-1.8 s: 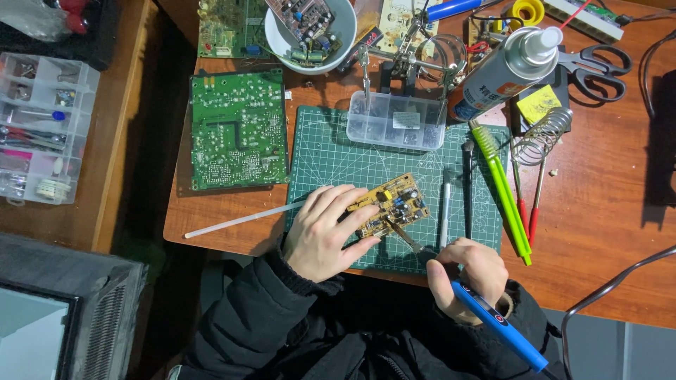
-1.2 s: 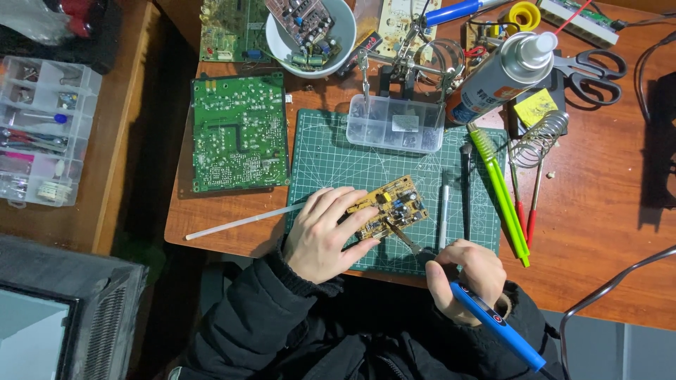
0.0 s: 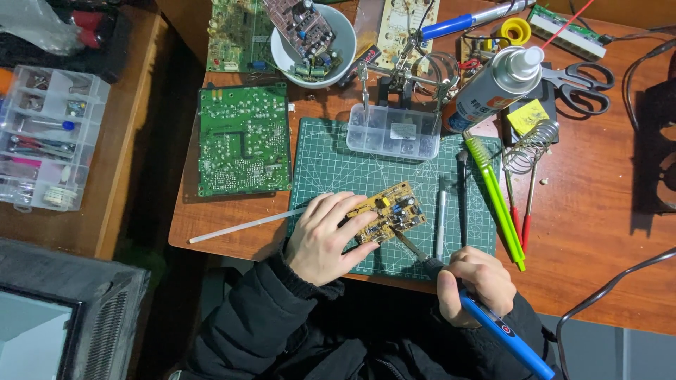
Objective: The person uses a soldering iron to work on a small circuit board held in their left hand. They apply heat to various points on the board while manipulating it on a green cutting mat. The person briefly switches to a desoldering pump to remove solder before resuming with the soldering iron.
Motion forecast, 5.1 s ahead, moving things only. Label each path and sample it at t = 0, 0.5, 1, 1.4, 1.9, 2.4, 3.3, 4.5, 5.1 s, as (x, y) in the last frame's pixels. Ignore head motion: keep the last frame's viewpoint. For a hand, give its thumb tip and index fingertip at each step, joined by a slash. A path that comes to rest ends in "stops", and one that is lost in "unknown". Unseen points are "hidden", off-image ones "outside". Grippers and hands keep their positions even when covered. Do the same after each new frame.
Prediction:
right hand: (443, 270)/(448, 276) (447, 270)/(451, 278) (456, 275)/(453, 277) (459, 277)/(456, 280) (452, 272)/(449, 273) (436, 265)/(439, 265) (442, 270)/(444, 270) (455, 267)/(455, 268) (448, 273)/(446, 270)

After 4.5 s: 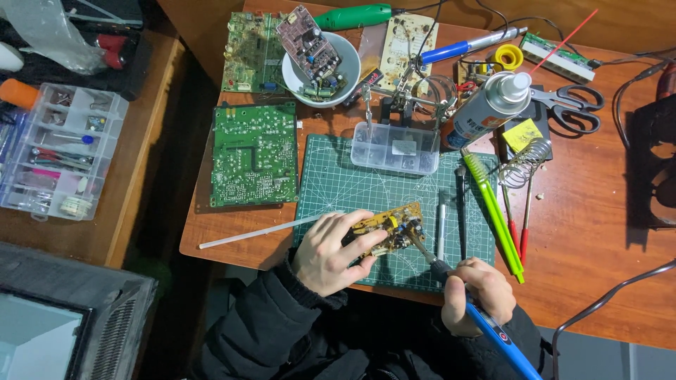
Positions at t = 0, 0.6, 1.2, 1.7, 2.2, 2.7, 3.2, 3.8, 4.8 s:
blue soldering iron with black cord: (473, 312) (473, 316) (465, 310) (453, 301) (475, 313) stops
right hand: (455, 276)/(455, 278) (447, 282)/(446, 280) (436, 279)/(439, 276) (421, 285)/(429, 269) (452, 278)/(453, 288) stops

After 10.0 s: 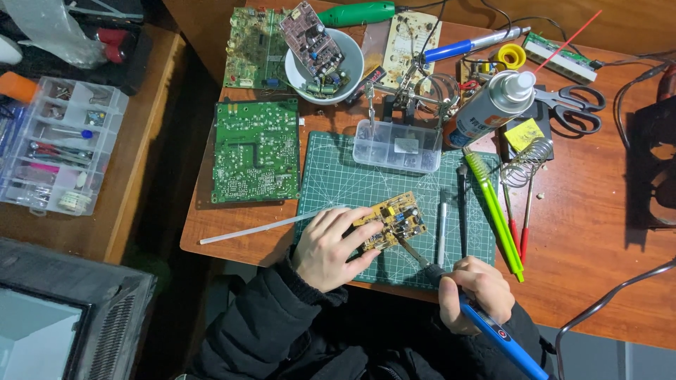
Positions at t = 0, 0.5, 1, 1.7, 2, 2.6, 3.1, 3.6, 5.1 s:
blue soldering iron with black cord: (472, 313) (470, 312) (472, 312) (463, 305) (463, 306) (467, 309) (472, 312) (481, 317) (506, 286)
right hand: (444, 277)/(449, 283) (445, 275)/(448, 283) (443, 277)/(449, 285) (432, 273)/(439, 278) (434, 272)/(440, 281) (436, 273)/(441, 282) (445, 277)/(447, 284) (464, 283)/(460, 286) (492, 273)/(487, 252)

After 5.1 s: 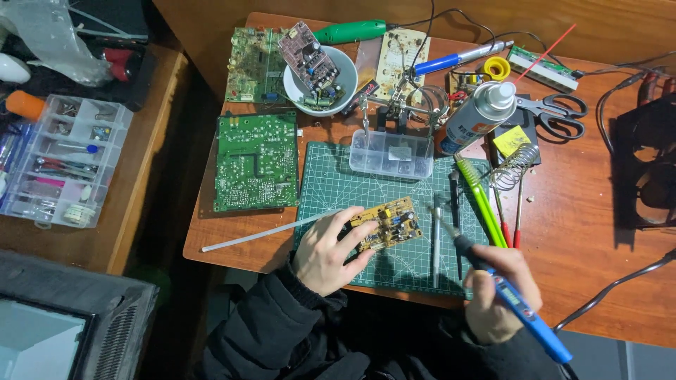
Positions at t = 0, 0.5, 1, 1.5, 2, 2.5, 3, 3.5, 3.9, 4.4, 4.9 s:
blue soldering iron with black cord: (499, 285) (497, 301) (465, 305) (462, 302) (517, 287) (514, 255) (520, 214) (509, 209) stops
thin black brush tool: (456, 217) (456, 217) (456, 217) (456, 217) (456, 217) (456, 217) (456, 217) (456, 217) (457, 218) (438, 277) (436, 274)
right hand: (484, 272)/(478, 252) (477, 289)/(476, 270) (445, 284)/(441, 279) (441, 284)/(438, 277) (504, 274)/(511, 257) (496, 236)/(512, 224) (502, 226)/(539, 199) (452, 229)/(471, 229) (455, 237)/(458, 241) (425, 276)/(420, 249) (432, 280)/(419, 261)

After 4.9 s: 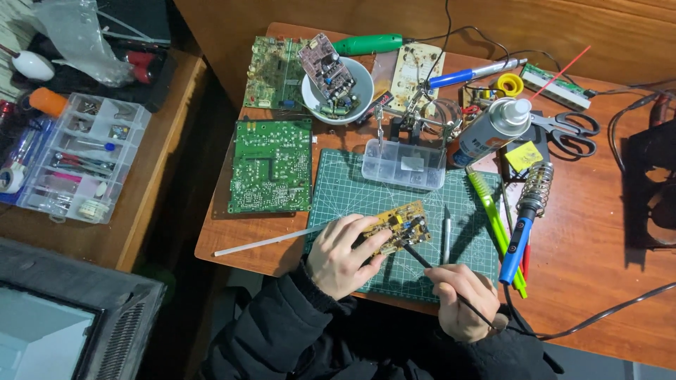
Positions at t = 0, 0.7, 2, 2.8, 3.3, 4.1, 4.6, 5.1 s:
thin black brush tool: (449, 285) (450, 287) (446, 284) (447, 285) (456, 255) (456, 284) (463, 281) (470, 225)
right hand: (444, 292)/(431, 271) (446, 295)/(430, 278) (443, 287)/(429, 274) (443, 291)/(427, 280) (447, 265)/(446, 249) (448, 285)/(436, 272) (459, 283)/(449, 272) (428, 262)/(457, 228)

